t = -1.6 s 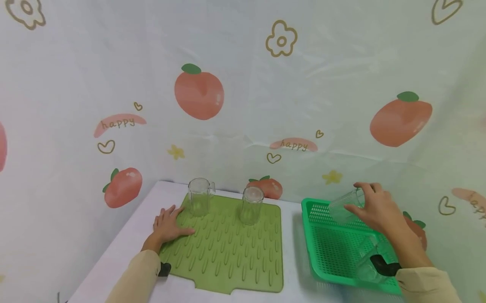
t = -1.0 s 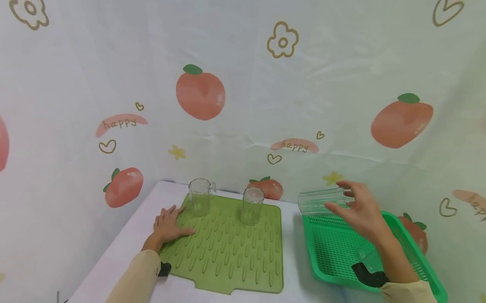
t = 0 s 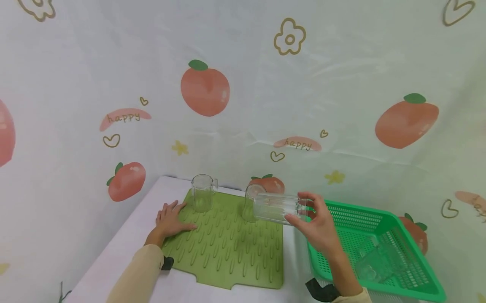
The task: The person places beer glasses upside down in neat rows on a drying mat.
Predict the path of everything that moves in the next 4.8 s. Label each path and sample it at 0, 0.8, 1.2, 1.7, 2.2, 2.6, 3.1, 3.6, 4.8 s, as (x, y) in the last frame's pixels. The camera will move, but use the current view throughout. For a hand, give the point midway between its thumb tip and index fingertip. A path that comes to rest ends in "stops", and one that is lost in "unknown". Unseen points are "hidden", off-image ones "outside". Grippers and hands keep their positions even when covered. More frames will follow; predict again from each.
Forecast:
clear glass beer mug: (279, 208) (242, 223) (226, 230) (213, 234) (208, 233) (205, 231) (203, 228) stops
left hand: (187, 217) (188, 216) (187, 216) (185, 214) (179, 206) (187, 210) (191, 220) (195, 220) (178, 209)
right hand: (292, 206) (251, 225) (233, 232) (220, 234) (213, 234) (211, 231) (212, 231) (204, 235) (200, 233)

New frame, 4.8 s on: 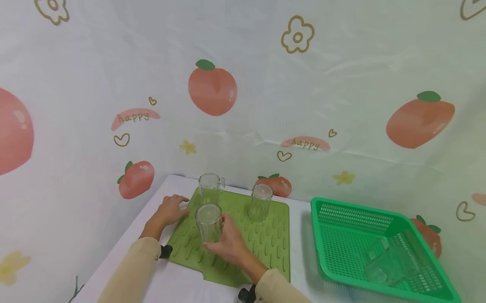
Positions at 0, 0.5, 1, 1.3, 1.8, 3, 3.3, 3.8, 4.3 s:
clear glass beer mug: (210, 226) (201, 224) (196, 226) stops
right hand: (207, 231) (195, 226) (191, 227) (191, 227) (196, 225) (234, 210) (257, 205) (308, 196) (356, 210)

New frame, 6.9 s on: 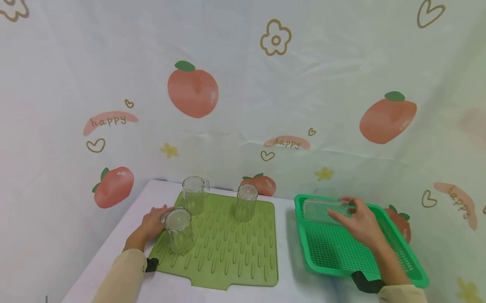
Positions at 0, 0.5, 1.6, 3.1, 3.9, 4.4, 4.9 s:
clear glass beer mug: (327, 210) (297, 216) (252, 227) (245, 227) (236, 228) (239, 227) (249, 228)
left hand: (165, 218) (165, 218) (158, 186) (228, 225) (233, 228) (231, 219) (175, 184)
right hand: (335, 207) (305, 212) (258, 225) (253, 225) (234, 236) (235, 233) (242, 231)

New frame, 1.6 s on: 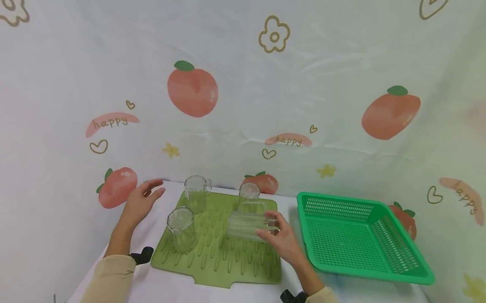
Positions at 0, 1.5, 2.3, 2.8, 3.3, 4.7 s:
clear glass beer mug: (251, 226) (245, 226) (236, 228) (240, 227) (249, 230) (247, 235)
left hand: (160, 186) (229, 224) (235, 227) (232, 218) (177, 184) (166, 220)
right hand: (259, 223) (254, 224) (235, 235) (237, 231) (244, 229) (242, 235)

